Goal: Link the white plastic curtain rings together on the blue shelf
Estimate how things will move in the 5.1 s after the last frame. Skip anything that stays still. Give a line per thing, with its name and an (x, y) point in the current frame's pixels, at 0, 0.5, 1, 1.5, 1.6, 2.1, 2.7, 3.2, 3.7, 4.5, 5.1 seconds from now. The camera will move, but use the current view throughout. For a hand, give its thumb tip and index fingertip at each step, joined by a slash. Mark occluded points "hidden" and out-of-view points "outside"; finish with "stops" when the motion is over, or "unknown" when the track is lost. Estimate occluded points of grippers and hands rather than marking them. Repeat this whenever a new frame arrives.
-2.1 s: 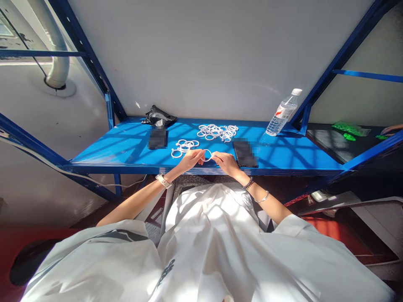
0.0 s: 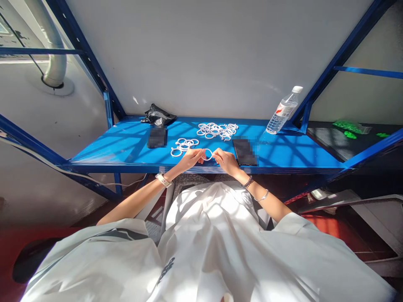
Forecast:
white plastic curtain ring: (207, 154) (207, 153) (206, 154) (206, 157) (207, 157) (207, 159) (207, 160) (207, 160) (207, 159) (198, 145) (198, 145)
left hand: (207, 150)/(205, 161) (207, 150)/(205, 160) (207, 149)/(204, 160) (210, 155)/(206, 161) (212, 159)/(209, 159) (213, 167)/(211, 158) (213, 165)/(211, 159) (214, 165)/(210, 160) (214, 165)/(211, 160) (240, 184)/(252, 172) (240, 173)/(245, 168)
right hand: (212, 154)/(213, 158) (211, 154)/(211, 154) (210, 158)/(209, 157) (210, 162)/(211, 164) (210, 163)/(211, 164) (211, 163)/(211, 164) (211, 163)/(212, 164) (211, 162)/(212, 165) (212, 163)/(211, 163) (210, 151)/(207, 153) (200, 141)/(199, 140)

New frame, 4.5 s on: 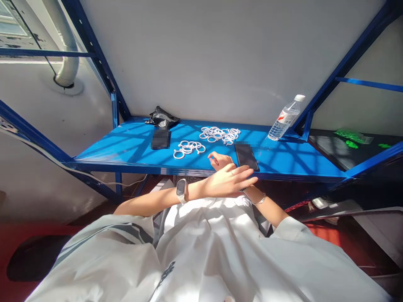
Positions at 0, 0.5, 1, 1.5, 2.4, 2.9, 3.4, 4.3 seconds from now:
white plastic curtain ring: hidden hidden hidden (215, 144) (216, 166) (212, 166) (213, 172) (212, 177)
left hand: (241, 189)/(254, 177) (241, 177)/(246, 173) (228, 167)/(238, 161) (220, 142)/(220, 139) (217, 160)/(215, 165) (209, 167)/(209, 170) (218, 177)/(213, 181) (208, 170)/(212, 177)
right hand: (212, 155)/(209, 157) (203, 144)/(201, 143) unknown

